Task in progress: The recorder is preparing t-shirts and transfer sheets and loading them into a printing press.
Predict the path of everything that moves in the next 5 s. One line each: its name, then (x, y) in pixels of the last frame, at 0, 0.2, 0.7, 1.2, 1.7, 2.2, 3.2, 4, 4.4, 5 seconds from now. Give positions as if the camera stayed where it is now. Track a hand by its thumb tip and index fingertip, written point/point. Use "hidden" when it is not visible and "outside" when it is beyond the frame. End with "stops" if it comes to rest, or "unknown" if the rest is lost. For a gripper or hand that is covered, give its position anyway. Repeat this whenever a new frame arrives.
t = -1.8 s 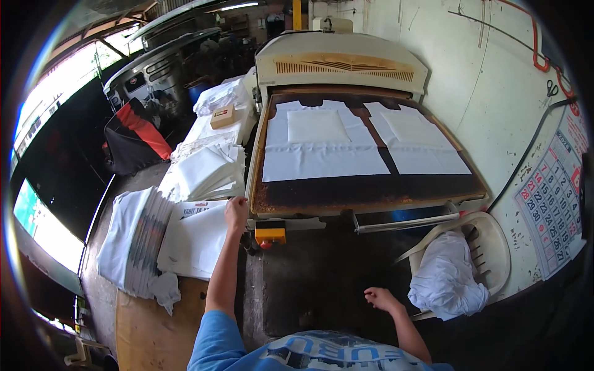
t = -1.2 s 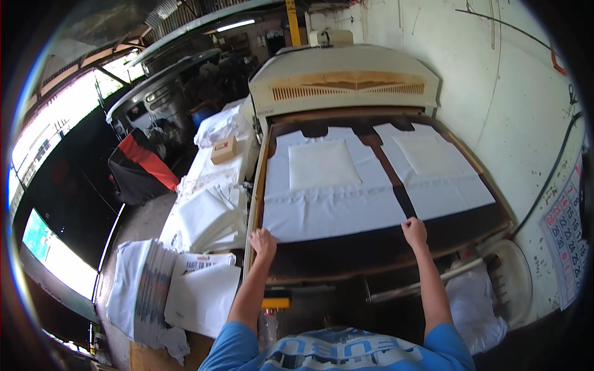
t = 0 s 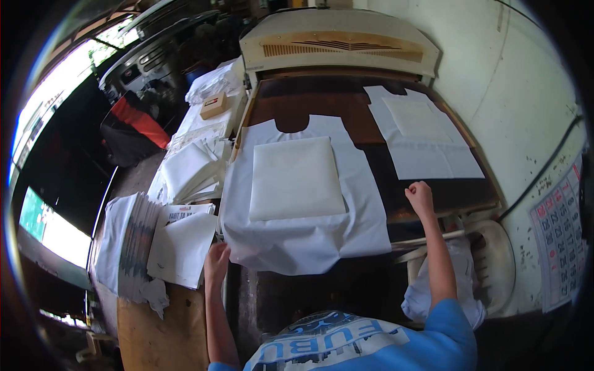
white printed t-shirt panel: (302, 195) (289, 194) stops
white printed t-shirt panel: (422, 133) (422, 133) (423, 142) (404, 211) (403, 192) stops
white transfer sheet: (295, 178) (295, 178) (301, 185) (282, 284) (253, 348) (263, 350) (308, 353) outside outside (138, 130)
white transfer sheet: (416, 119) (416, 119) (416, 119) (416, 119) (398, 161) (398, 161) (312, 321) outside (250, 369) (145, 125)
left hand: (225, 254)/(223, 251) (242, 219)/(232, 214) (254, 222)/(247, 219) (248, 329)/(247, 321) outside/(240, 367) (257, 369)/(256, 363) (303, 363)/(307, 362) outside outside/(264, 369) (180, 315)/(176, 317)
right hand: (405, 195)/(410, 197) (395, 178)/(401, 178) (407, 181)/(410, 182) (360, 278)/(364, 278) (368, 201)/(375, 193) (373, 199)/(377, 197) outside (290, 361)/(292, 361) (246, 342)/(247, 342) (134, 119)/(136, 113)

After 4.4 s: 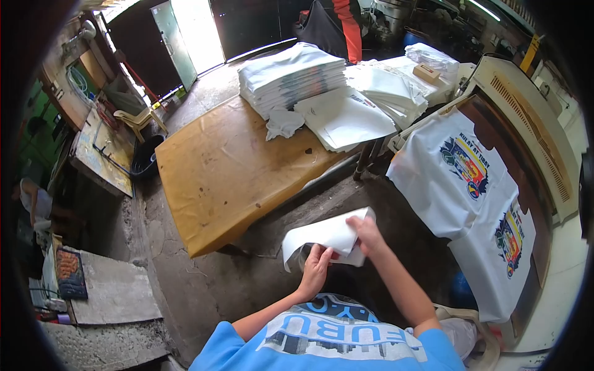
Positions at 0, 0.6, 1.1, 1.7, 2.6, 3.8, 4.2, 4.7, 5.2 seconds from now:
white printed t-shirt panel: (497, 255) (497, 255) (497, 255) (497, 255) (497, 255) (496, 252) (531, 213) (491, 180) (456, 187)
white transfer sheet: (325, 238) (410, 32) (387, 77) (385, 84) hidden hidden hidden hidden hidden
white transfer sheet: (329, 237) (412, 33) (387, 76) (385, 84) hidden hidden hidden hidden hidden
left hand: (329, 250)/(332, 250) (286, 155)/(277, 154) (295, 161)/(268, 162) (297, 160)/(272, 160) (348, 229)/(349, 220) (440, 251)/(433, 254) (512, 130)/(512, 131) (423, 119)/(421, 126) (385, 175)/(383, 179)
right hand: (349, 216)/(346, 217) (418, 25)/(418, 24) (387, 99)/(387, 102) (379, 105)/(376, 109) (398, 287)/(394, 287) (482, 334)/(479, 333) (568, 276)/(568, 271) (509, 259)/(506, 260) (463, 277)/(462, 276)

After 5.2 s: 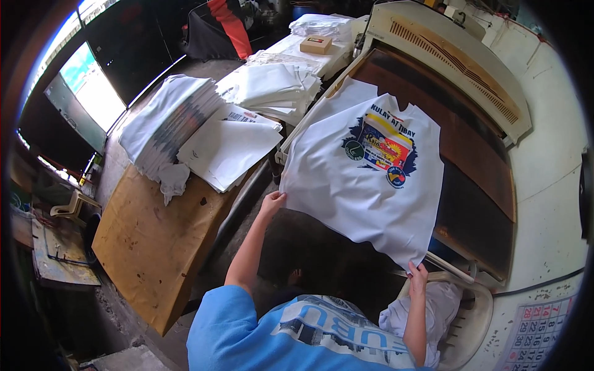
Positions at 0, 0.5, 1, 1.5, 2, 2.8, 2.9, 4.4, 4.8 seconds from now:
white printed t-shirt panel: (371, 172) (369, 183) (314, 313) (245, 370) outside (63, 295) (51, 282) (150, 267) (150, 267)
left hand: (285, 193)/(286, 196) (274, 209)/(273, 215) (258, 334)/(259, 335) outside/(157, 367) outside unknown
right hand: (411, 262)/(410, 259) (417, 267)/(417, 265) (392, 304)/(392, 302) (365, 256)/(359, 251) (173, 271)/(176, 258) (71, 140)/(73, 138) (82, 140)/(84, 139) (288, 294)/(291, 293) (314, 356)/(314, 355)

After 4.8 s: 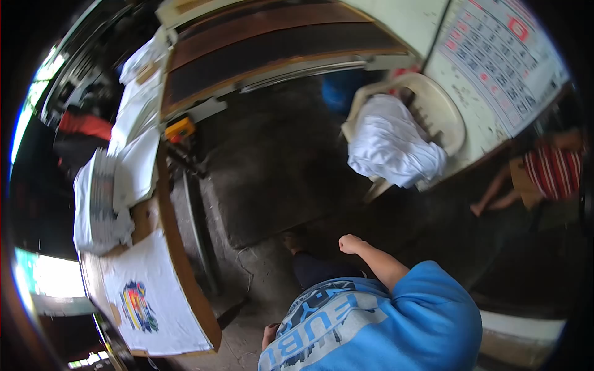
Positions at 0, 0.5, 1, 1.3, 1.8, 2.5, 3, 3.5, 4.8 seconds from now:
blank white t-shirt panel: hidden hidden (412, 138) (425, 110) (394, 125) (343, 116) (281, 118) (248, 66) (226, 34)
blank white t-shirt panel: hidden hidden hidden hidden hidden (428, 135) (440, 101) (336, 38) (336, 38)
left hand: (275, 324)/(277, 323) (277, 262)/(278, 263) (349, 158)/(349, 160) (393, 98)/(392, 105) (377, 112)/(381, 113) (290, 91)/(301, 95) (244, 79)/(249, 79) (199, 42)/(209, 46) (151, 35)/(156, 34)
right hand: (343, 247)/(343, 247) (410, 187)/(407, 192) (441, 160)/(440, 160) (402, 125)/(405, 126) (397, 123)/(392, 131) (488, 117)/(483, 110) (464, 44)/(454, 39) (260, 36)/(246, 29) outside

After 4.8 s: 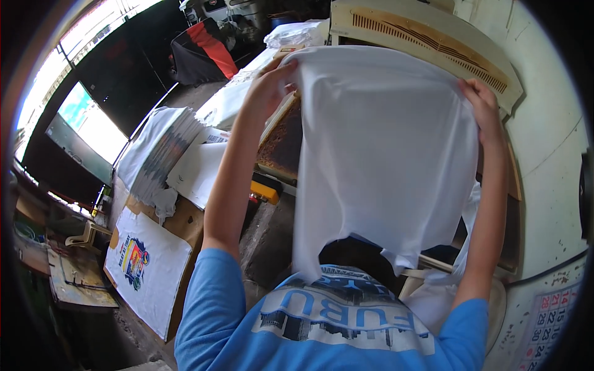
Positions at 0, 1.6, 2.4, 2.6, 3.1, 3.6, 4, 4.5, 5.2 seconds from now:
blank white t-shirt panel: (381, 158) (400, 186) (357, 191) (359, 193) (353, 87) (378, 87) (391, 53) (379, 92) (369, 113)
left hand: (287, 69)/(298, 67) (357, 199)/(355, 207) (300, 238)/(302, 244) (281, 205)/(287, 206) (188, 34)/(193, 25) (253, 2)/outside outside (308, 70)/(307, 63) (292, 124)/(296, 121)
right hand: (464, 84)/(463, 95) (384, 232)/(382, 234) (425, 211)/(426, 199) (426, 200)/(425, 194) (555, 132)/(543, 116) (520, 61)/(512, 58) (498, 48)/(493, 45) (453, 107)/(449, 111) (433, 170)/(434, 175)

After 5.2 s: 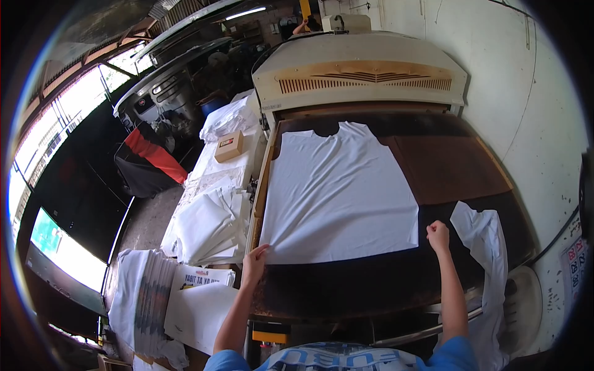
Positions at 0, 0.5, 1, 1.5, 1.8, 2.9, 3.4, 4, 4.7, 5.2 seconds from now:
blank white t-shirt panel: (336, 197) (339, 199) (344, 206) (340, 200) stops
blank white t-shirt panel: (487, 250) (487, 250) (487, 250) (487, 250) (487, 250) (494, 259) (499, 255) (519, 304) (503, 244) (494, 220)
left hand: (264, 253)/(266, 246) (260, 256)/(260, 250) (254, 266)/(253, 261) (333, 306)/(337, 299) (378, 332)/(382, 326) (502, 288)/(502, 289) (517, 287)/(514, 289) (508, 333)/(504, 326) (478, 241)/(480, 234) (489, 184)/(470, 151)
right hand: (425, 226)/(428, 230) (422, 230)/(426, 230) (423, 241)/(427, 243) (446, 335)/(446, 335) (467, 340)/(468, 340) (505, 305)/(506, 305) (519, 300)/(523, 297) (572, 258)/(568, 261) unknown

